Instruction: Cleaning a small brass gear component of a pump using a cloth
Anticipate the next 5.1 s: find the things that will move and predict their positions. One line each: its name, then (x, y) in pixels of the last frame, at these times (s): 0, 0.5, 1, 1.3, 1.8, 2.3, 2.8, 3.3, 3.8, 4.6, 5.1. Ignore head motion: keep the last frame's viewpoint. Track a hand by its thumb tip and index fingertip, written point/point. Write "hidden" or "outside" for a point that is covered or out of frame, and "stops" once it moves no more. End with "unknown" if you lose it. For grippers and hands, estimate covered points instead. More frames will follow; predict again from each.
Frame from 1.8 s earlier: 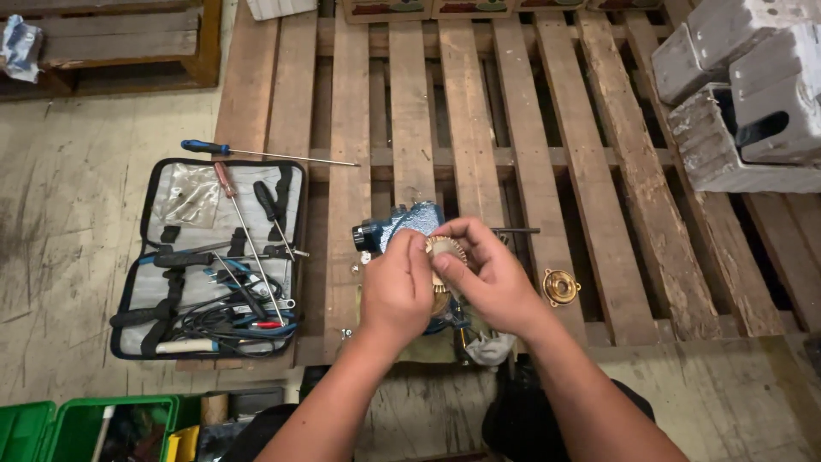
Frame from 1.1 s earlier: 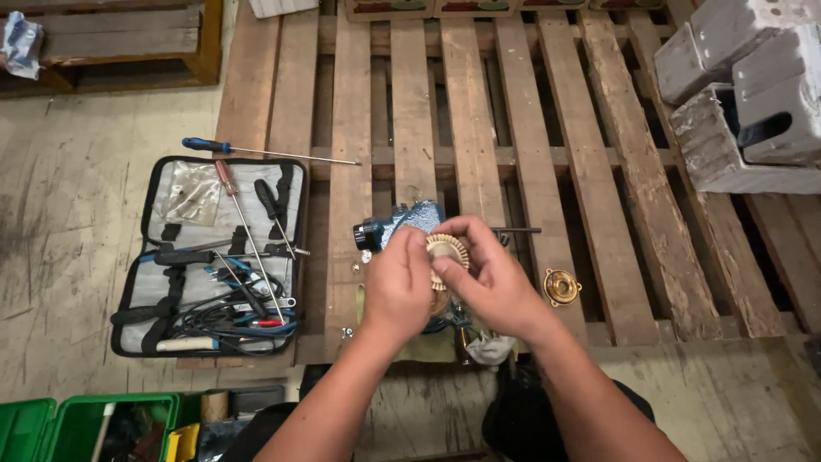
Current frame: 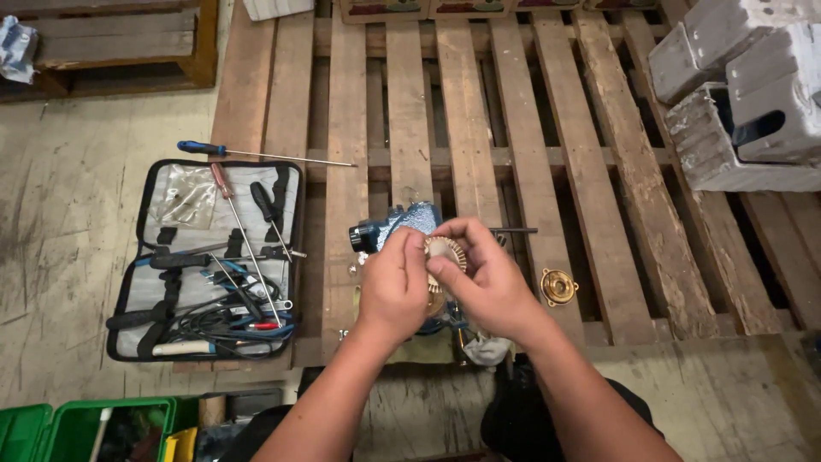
small grey abrasive cloth piece: (439, 250) (482, 222) (489, 229) (483, 236) (450, 242) (449, 246) (445, 249) (447, 253) (491, 226) (462, 229) (460, 230)
left hand: (415, 239)/(425, 254) (407, 233)/(423, 250) (402, 229)/(430, 247) (402, 231)/(428, 245) (426, 245)/(437, 244) (429, 248)/(441, 246) (426, 244)/(439, 245) (433, 250)/(443, 248) (412, 234)/(433, 236) (444, 251)/(466, 253) (424, 237)/(448, 232)
right hand: (435, 263)/(438, 231) (484, 217)/(471, 219) (485, 228)/(488, 225) (482, 233)/(488, 223) (454, 248)/(473, 225) (448, 251)/(457, 220) (448, 255)/(454, 218) (444, 260)/(455, 228) (498, 231)/(493, 218) (469, 239)/(470, 228) (475, 239)/(481, 222)

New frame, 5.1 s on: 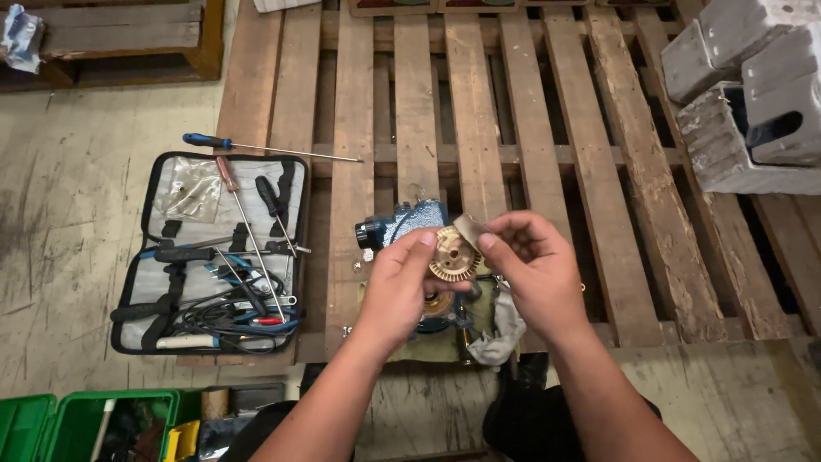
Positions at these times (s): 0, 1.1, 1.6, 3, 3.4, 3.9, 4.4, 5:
brass toothed impeller gear: (453, 255) (434, 273) (431, 277) (435, 285) (435, 288) (431, 289) (437, 269) (434, 276)
small grey abrasive cloth piece: (468, 230) (437, 268) (439, 257) (445, 252) (452, 250) (447, 258) (464, 238) (455, 244)
left hand: (432, 236)/(456, 231) (395, 237)/(431, 275) (387, 240)/(429, 283) (404, 234)/(442, 298) (399, 232)/(446, 301) (401, 233)/(453, 298) (387, 234)/(444, 281) (405, 239)/(436, 294)
right hand: (484, 238)/(490, 221) (447, 269)/(438, 248) (450, 262)/(439, 258) (444, 265)/(444, 257) (452, 267)/(452, 269) (447, 274)/(448, 273) (463, 251)/(455, 254) (456, 261)/(447, 259)

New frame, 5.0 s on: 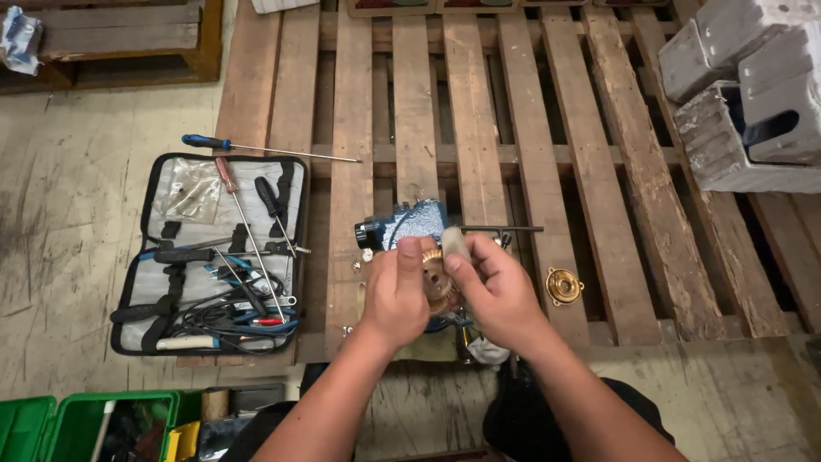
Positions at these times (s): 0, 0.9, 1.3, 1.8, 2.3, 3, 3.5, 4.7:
left hand: (404, 238)/(435, 293) (386, 226)/(426, 281) (396, 228)/(425, 285) (395, 228)/(431, 282) (410, 229)/(435, 250) (402, 230)/(428, 268) (425, 241)/(429, 279) (385, 222)/(429, 280)
right hand: (455, 260)/(446, 258) (440, 270)/(437, 260) (444, 265)/(437, 261) (448, 256)/(439, 258) (456, 248)/(455, 230) (445, 268)/(444, 254) (450, 255)/(452, 265) (441, 265)/(439, 259)

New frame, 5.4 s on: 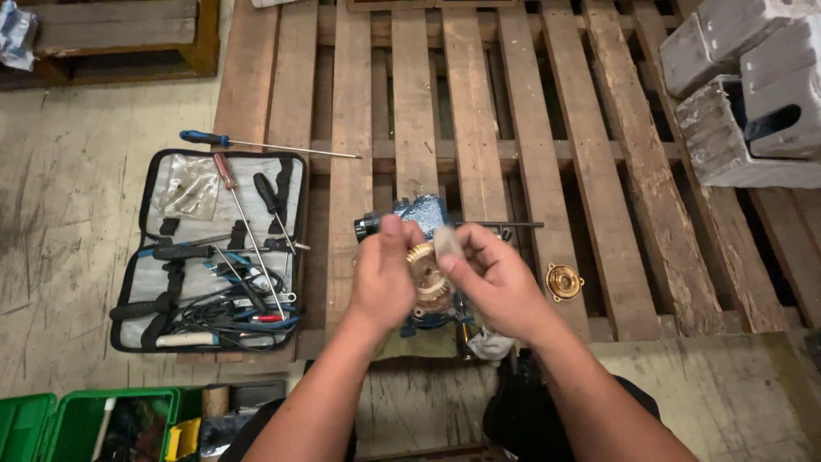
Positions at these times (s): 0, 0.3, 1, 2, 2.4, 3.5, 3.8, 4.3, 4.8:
brass toothed impeller gear: (427, 271) (435, 266) (444, 244) (443, 252) (444, 256) (442, 241) stops
small grey abrasive cloth piece: (445, 243) (451, 225) (471, 228) (469, 227) (472, 244) (474, 225) (477, 225) stops
left hand: (390, 219)/(435, 281) (398, 216)/(440, 266) (429, 223)/(442, 229) (424, 233)/(441, 254) (425, 233)/(438, 262) (430, 231)/(436, 238) (434, 233)/(439, 230) (440, 236)/(447, 215) (442, 240)/(446, 204)
right hand: (440, 261)/(441, 258) (450, 243)/(450, 246) (464, 240)/(461, 220) (464, 242)/(456, 225) (456, 254)/(449, 228) (463, 237)/(468, 224) (468, 236)/(469, 225) (463, 234)/(464, 227) (472, 233)/(473, 218)

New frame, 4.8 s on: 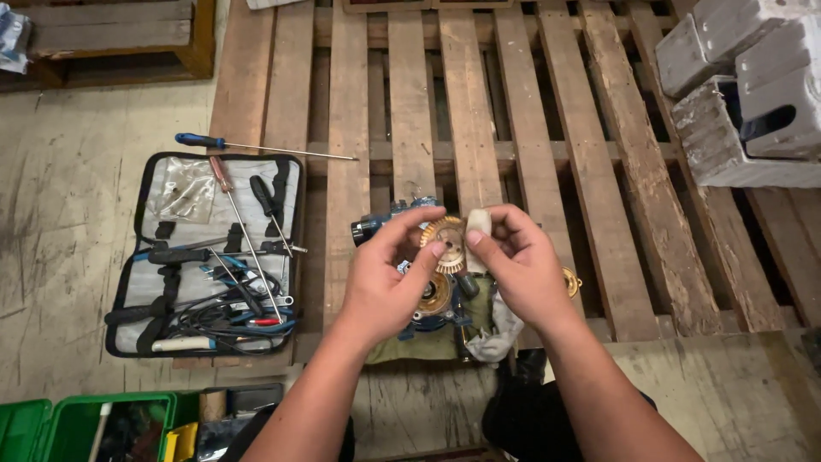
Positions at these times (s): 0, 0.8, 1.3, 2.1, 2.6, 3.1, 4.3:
brass toothed impeller gear: (445, 245) (414, 220) (379, 212) (393, 218) (377, 206) (385, 217) (402, 227)
small grey abrasive cloth piece: (478, 223) (489, 221) (481, 302) (488, 250) hidden hidden hidden
left hand: (439, 243)/(442, 207) (388, 213)/(394, 191) (349, 202)/(363, 183) (371, 209)/(380, 190) (347, 204)/(354, 184) (356, 209)/(365, 190) (376, 220)/(384, 204)
right hand: (469, 235)/(470, 221) (473, 232)/(475, 216) (480, 317)/(478, 315) (490, 262)/(481, 248) (480, 337)/(478, 332) (470, 341)/(472, 337) (486, 385)/(479, 391)

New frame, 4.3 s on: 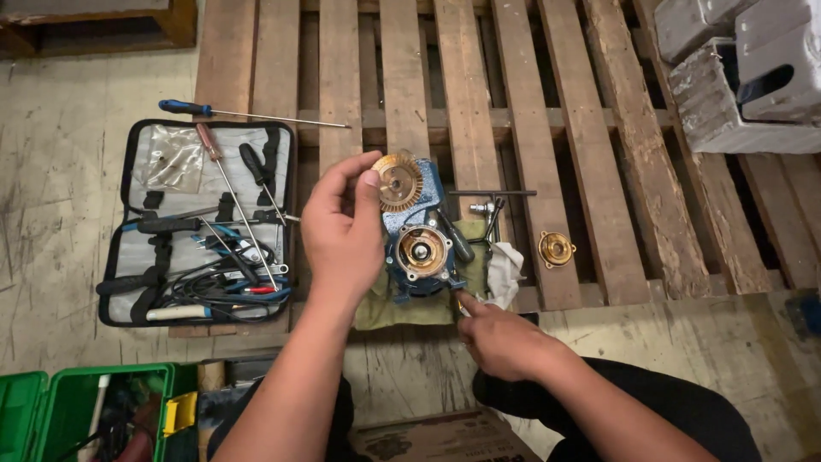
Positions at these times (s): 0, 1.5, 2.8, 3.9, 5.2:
brass toothed impeller gear: (395, 182) (416, 195) (427, 195) (440, 209) (435, 205)
left hand: (369, 174)/(377, 160) (400, 187)/(408, 168) (405, 189)/(410, 167) (437, 209)/(447, 224) (430, 201)/(436, 220)
right hand: (481, 345)/(473, 352) (444, 205)/(453, 176) (464, 182)/(473, 174) (459, 193)/(449, 198) (455, 197)/(447, 196)

